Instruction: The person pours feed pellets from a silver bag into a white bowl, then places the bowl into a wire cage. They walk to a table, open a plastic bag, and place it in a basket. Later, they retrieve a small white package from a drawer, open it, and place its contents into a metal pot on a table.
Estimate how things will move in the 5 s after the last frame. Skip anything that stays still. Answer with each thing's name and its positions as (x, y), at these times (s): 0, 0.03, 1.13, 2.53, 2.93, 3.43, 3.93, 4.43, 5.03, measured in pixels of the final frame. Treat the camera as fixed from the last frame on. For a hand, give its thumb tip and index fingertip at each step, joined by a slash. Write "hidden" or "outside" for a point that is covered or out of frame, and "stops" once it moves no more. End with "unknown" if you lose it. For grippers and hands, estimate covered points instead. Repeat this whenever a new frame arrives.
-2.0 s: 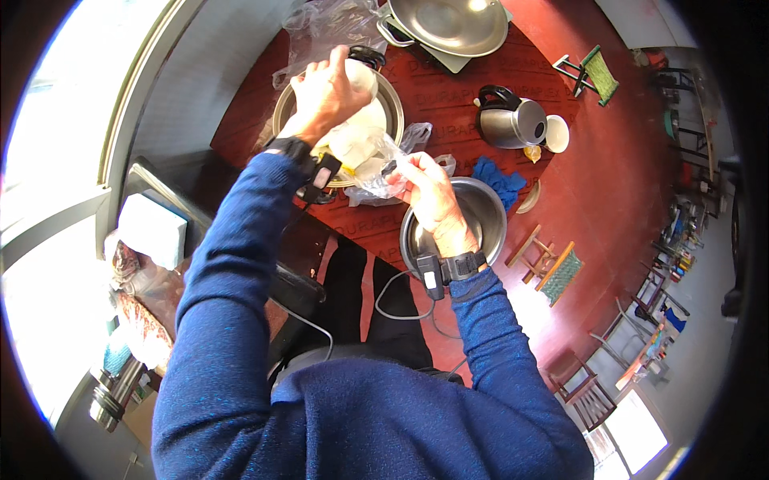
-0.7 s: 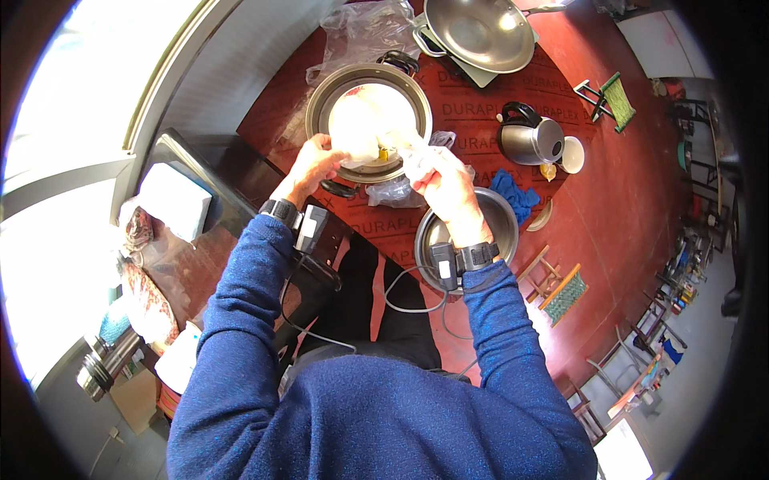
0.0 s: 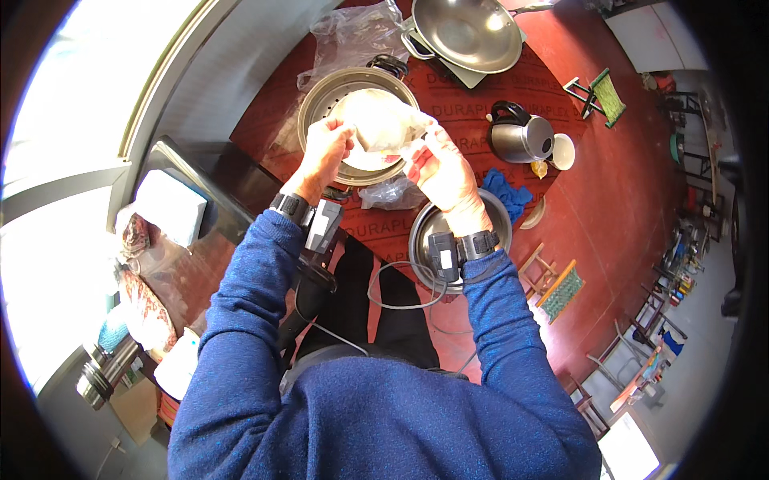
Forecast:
smiley-face plastic bag of buns: (380, 122) (379, 122) (375, 137) (369, 146) (364, 150) (418, 202) (470, 285) (515, 302) (619, 290)
left hand: (357, 125)/(353, 128) (355, 122)/(352, 126) (378, 139)/(380, 140) (360, 147)/(359, 145) (371, 124)/(380, 112) (426, 143)/(435, 148) (466, 248)/(484, 251) (534, 265)/(540, 266) (630, 270)/(632, 266)
right hand: (434, 135)/(424, 124) (436, 133)/(425, 122) (408, 118)/(388, 118) (379, 166)/(378, 162) (391, 132)/(383, 126) (476, 199)/(480, 155) (505, 352)/(503, 350) (471, 412)/(466, 410) (569, 371)/(565, 365)

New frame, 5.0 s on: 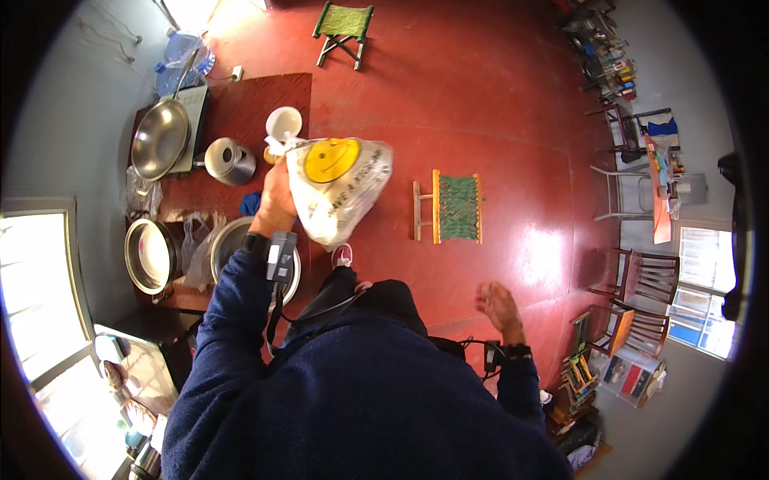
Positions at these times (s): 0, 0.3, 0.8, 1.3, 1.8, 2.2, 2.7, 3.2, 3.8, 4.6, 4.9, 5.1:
smiley-face plastic bag of buns: (336, 186) (439, 143) (469, 64) outside outside outside outside outside outside outside stops
left hand: (307, 161)/(326, 149) (398, 93)/(425, 103) (459, 47)/(444, 46) outside outside outside outside outside outside outside stops
right hand: (485, 287)/(478, 283) (494, 163)/(463, 153) (486, 58)/(469, 56) outside outside outside outside outside outside outside stops

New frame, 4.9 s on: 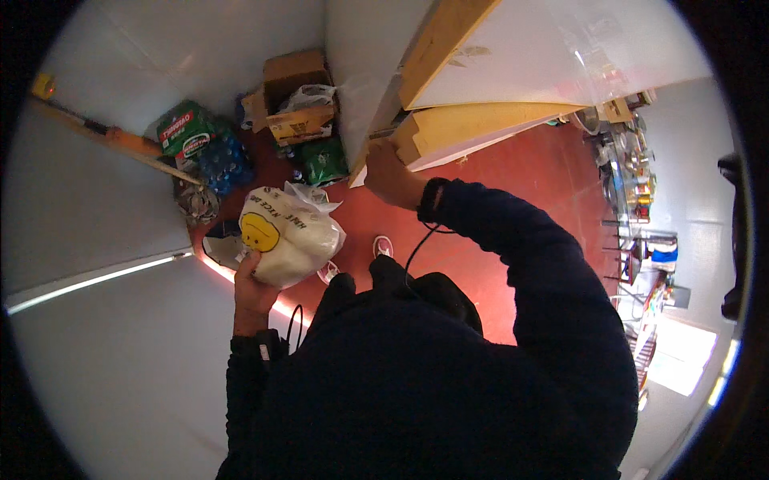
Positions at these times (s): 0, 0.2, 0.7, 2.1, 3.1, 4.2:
smiley-face plastic bag of buns: (290, 235) (293, 230) (300, 226) (268, 219) (344, 175) (413, 112)
white fridge door with yellow trim: (478, 127) (486, 149) (501, 194) (539, 194) stops
clear plastic freezer drawer: hidden hidden (430, 108) (407, 92) (447, 156) (451, 164)
left hand: (253, 252)/(266, 231) (257, 244)/(272, 223) (264, 225)/(284, 213) (238, 226)/(253, 213) (288, 173)/(311, 155) (405, 97)/(401, 80)
right hand: (381, 179)/(384, 173) (396, 218)/(397, 213) (415, 267)/(418, 257) (405, 63)/(402, 54) (451, 162)/(438, 154) (461, 173)/(448, 164)

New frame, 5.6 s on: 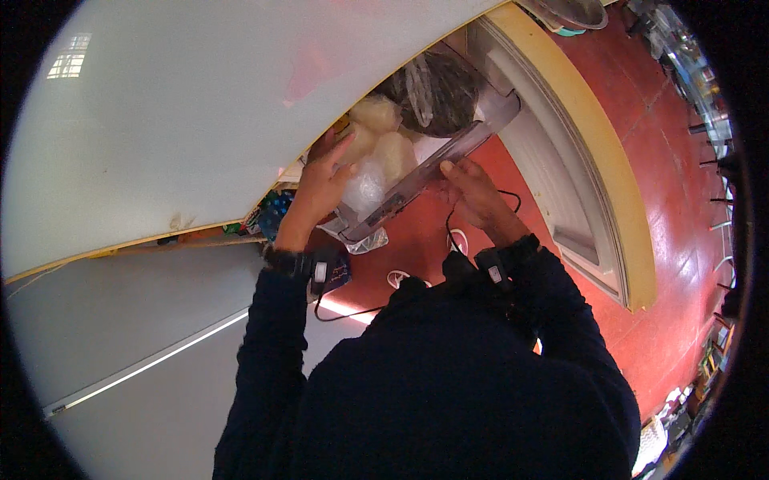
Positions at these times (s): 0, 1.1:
clear plastic freezer drawer: (425, 161) (371, 110)
left hand: (349, 167)/(350, 134) (328, 287)/(330, 283)
right hand: (443, 163)/(429, 158) (373, 111)/(367, 107)

